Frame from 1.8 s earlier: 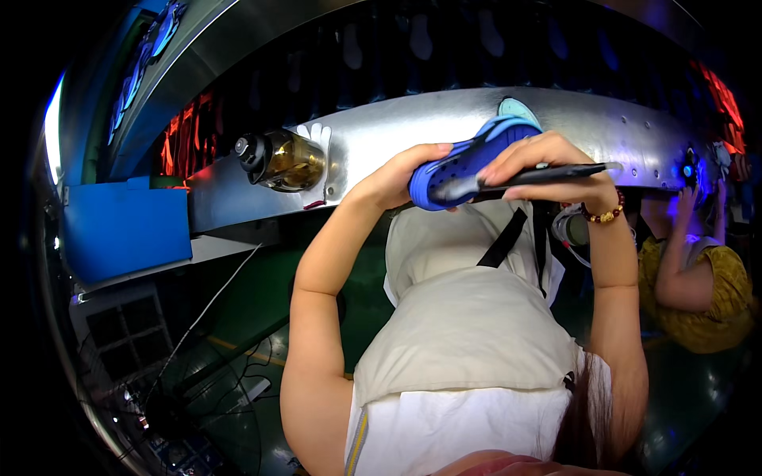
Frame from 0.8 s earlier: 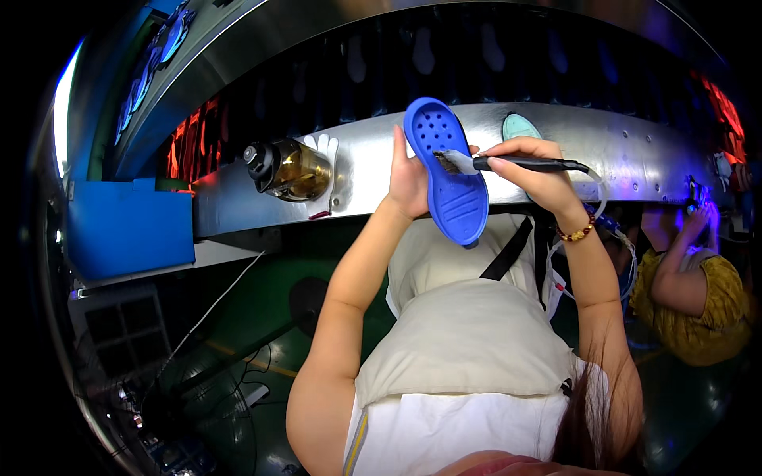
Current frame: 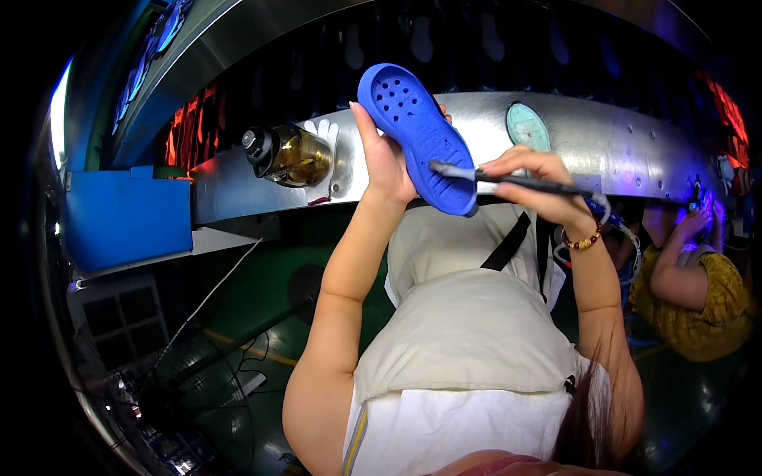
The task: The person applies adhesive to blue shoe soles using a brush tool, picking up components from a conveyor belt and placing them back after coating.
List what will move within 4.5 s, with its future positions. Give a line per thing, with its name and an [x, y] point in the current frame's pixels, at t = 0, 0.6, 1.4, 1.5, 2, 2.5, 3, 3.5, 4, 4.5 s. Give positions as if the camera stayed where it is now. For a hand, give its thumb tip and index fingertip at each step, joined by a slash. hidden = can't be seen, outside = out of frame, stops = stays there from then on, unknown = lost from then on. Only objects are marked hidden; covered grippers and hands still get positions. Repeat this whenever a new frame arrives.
black-handled glue brush: [510, 180] [495, 191] [508, 226] [518, 188] [531, 212] [534, 175] [492, 130] [523, 98] [470, 164] [592, 123]
blue shoe sole: [419, 139] [431, 108] [450, 109] [470, 128] [473, 169] [455, 163] [451, 155] [452, 137] [437, 121] [417, 115]
left hand: [348, 110]/[425, 94] [387, 119]/[435, 97] [404, 102]/[454, 99] [419, 107]/[464, 113] [444, 141]/[459, 158] [428, 142]/[449, 149] [442, 131]/[468, 138] [426, 127]/[451, 130] [413, 116]/[439, 116] [375, 113]/[417, 108]
right hand: [499, 192]/[490, 173] [494, 187]/[482, 173] [495, 239]/[486, 223] [507, 205]/[497, 188] [523, 223]/[507, 215] [523, 192]/[510, 177] [463, 129]/[474, 146] [510, 79]/[504, 93] [453, 169]/[456, 146] [621, 119]/[596, 113]

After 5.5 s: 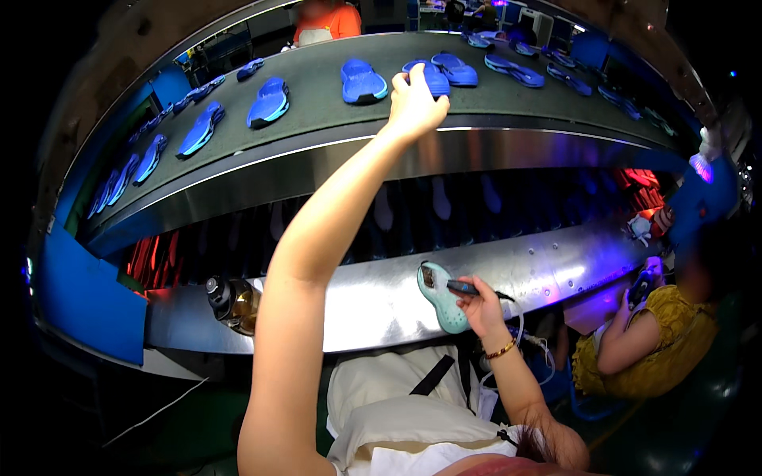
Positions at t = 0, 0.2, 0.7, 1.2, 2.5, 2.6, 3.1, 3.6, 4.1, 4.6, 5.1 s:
black-handled glue brush: [462, 287] [461, 293] [445, 290] [471, 285] [421, 340] [421, 324] [413, 310] [426, 332] [418, 336] [412, 334] [424, 330]
blue shoe sole: [429, 79] [422, 78] [464, 93] [413, 199] [364, 312] [369, 317] [376, 315] [339, 295] [336, 288] [371, 274] [396, 312]
left hand: [445, 98]/[416, 65] [446, 108]/[421, 84] [462, 108]/[446, 95] [370, 241]/[394, 226] [324, 292]/[372, 293] [327, 295]/[379, 295] [324, 290]/[380, 284] [283, 288]/[351, 267] [281, 275]/[343, 258] [338, 287]/[374, 282] [364, 307]/[388, 309]
right hand: [477, 278]/[463, 280] [474, 284]/[460, 286] [454, 284]/[440, 282] [468, 285]/[465, 278] [411, 348]/[404, 342] [412, 333]/[407, 327] [402, 320]/[396, 311] [416, 351]/[406, 339] [412, 346]/[402, 337] [405, 345]/[395, 332] [418, 345]/[407, 336]

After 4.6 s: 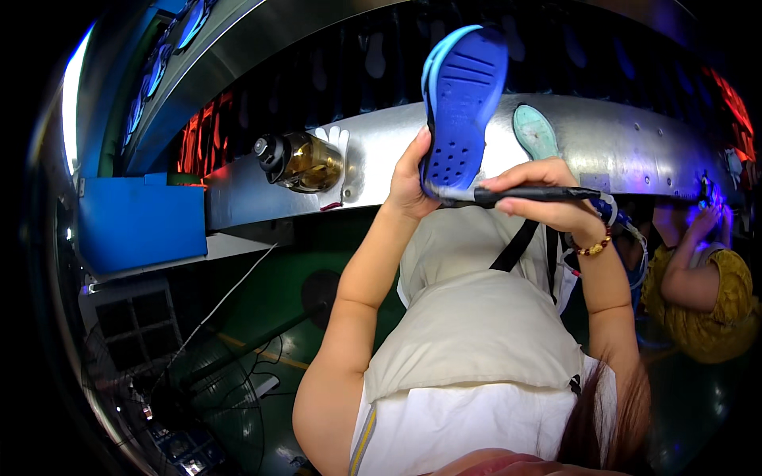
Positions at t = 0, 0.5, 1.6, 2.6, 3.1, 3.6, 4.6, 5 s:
black-handled glue brush: [512, 194] [531, 192] [509, 151] [509, 220] [509, 171] [503, 193] [530, 195] [514, 177]
blue shoe sole: [462, 109] [492, 161] [438, 152] [420, 141] [427, 114] [441, 100] [471, 173] [471, 152]
left hand: [417, 126]/[464, 120] [452, 151]/[481, 156] [387, 118]/[458, 114] [354, 117]/[435, 101] [375, 102]/[441, 82] [396, 106]/[440, 91] [455, 146]/[477, 155] [437, 133]/[471, 135]
right hand: [502, 207]/[491, 188] [520, 212]/[508, 197] [493, 155]/[488, 143] [502, 237]/[490, 224] [514, 168]/[504, 159] [493, 195]/[487, 182] [518, 208]/[509, 194] [497, 180]/[489, 173]

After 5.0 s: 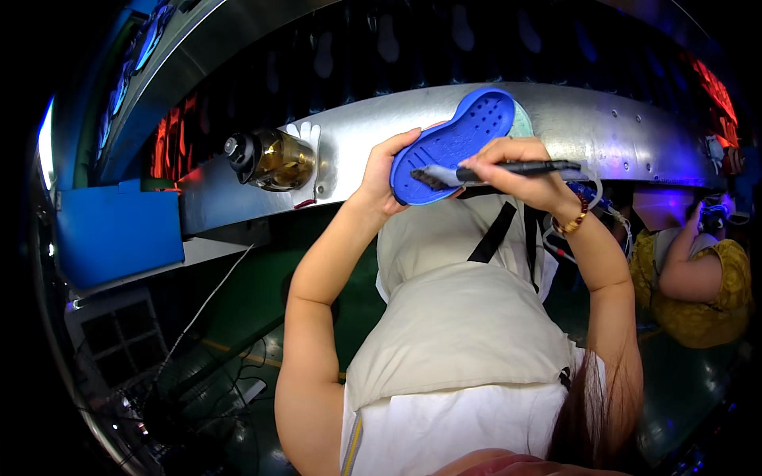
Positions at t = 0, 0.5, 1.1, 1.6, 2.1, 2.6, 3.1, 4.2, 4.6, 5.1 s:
black-handled glue brush: [498, 170] [494, 149] [491, 171] [485, 188] [501, 119] [476, 135] [555, 128] [546, 150] [532, 147] [529, 142]
blue shoe sole: [451, 145] [435, 134] [434, 140] [429, 137] [438, 144] [429, 130] [416, 149] outside stops
left hand: [416, 128]/[451, 128] [401, 130]/[435, 127] [398, 131]/[433, 133] [394, 131]/[432, 127] [409, 136]/[441, 132] [410, 126]/[430, 119] [385, 141]/[415, 139] unknown
right hand: [480, 174]/[472, 167] [477, 141]/[480, 142] [476, 177]/[476, 163] [479, 192]/[476, 181] [501, 105]/[491, 114] [467, 123]/[461, 131] [569, 120]/[557, 120] [560, 146]/[551, 147] [542, 142]/[533, 142] [538, 135]/[528, 137]

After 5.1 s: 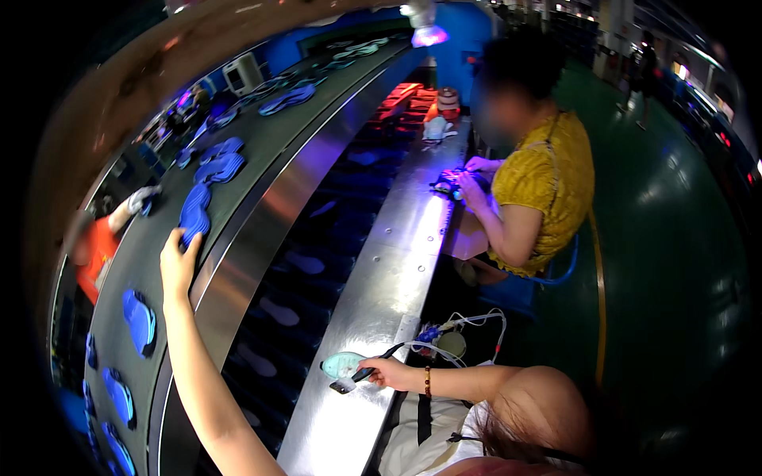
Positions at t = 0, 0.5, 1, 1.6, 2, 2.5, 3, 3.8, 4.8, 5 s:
black-handled glue brush: [363, 372] [371, 357] [372, 351] [348, 376] [354, 405] [356, 417] [355, 412] [358, 395] [360, 389] [353, 395]
blue shoe sole: [195, 214] [193, 314] [350, 435] [349, 450] [344, 437] [347, 444] [360, 451] [353, 448] [356, 438] [337, 427]
left hand: [196, 234]/[187, 235] [167, 361]/[162, 347] [337, 433]/[345, 422] [325, 453]/[339, 438] [313, 451]/[327, 426] [318, 455]/[329, 431] [336, 455]/[343, 442] [327, 453]/[334, 438] [327, 441]/[338, 425] [306, 442]/[324, 414]
right hand: [360, 363]/[359, 370] [369, 348]/[366, 354] [365, 343]/[364, 349] [348, 372]/[339, 373] [353, 417]/[343, 414] [355, 427]/[345, 425] [354, 419]/[345, 417] [354, 399]/[347, 397] [361, 393]/[350, 390] [355, 397]/[343, 393]

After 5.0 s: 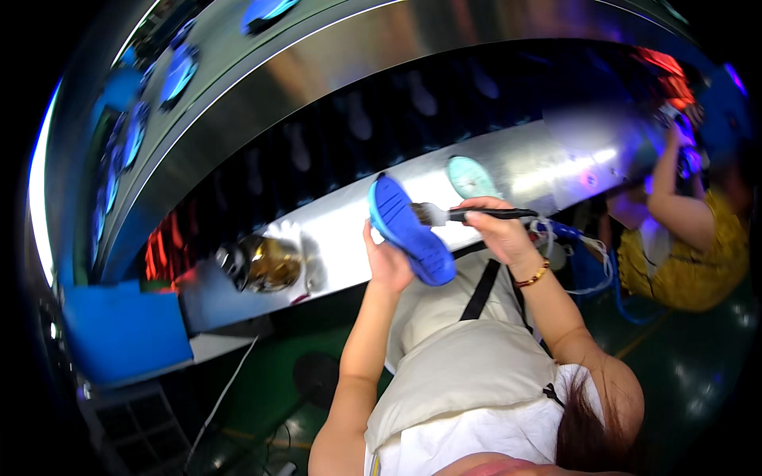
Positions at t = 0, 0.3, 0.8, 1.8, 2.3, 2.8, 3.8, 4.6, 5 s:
black-handled glue brush: [470, 214] [464, 196] [440, 214] [472, 213] [484, 248] [475, 219] [509, 245] [486, 228] [463, 260]
blue shoe sole: [410, 231] [427, 227] [422, 218] [392, 209] [365, 203] [385, 190] [440, 239] [389, 223] [408, 228]
left hand: [363, 221]/[409, 208] [369, 218]/[432, 196] [378, 206]/[415, 187] [327, 210]/[399, 171] [300, 215]/[369, 166] [325, 185]/[386, 151] [407, 221]/[434, 230] [339, 205]/[395, 185] [359, 212]/[414, 193]
right hand: [471, 217]/[461, 205] [465, 195]/[455, 187] [428, 219]/[423, 203] [463, 225]/[451, 209] [477, 262]/[464, 250] [476, 216]/[463, 209] [502, 263]/[488, 256] [484, 233]/[474, 220] [453, 264]/[446, 254]

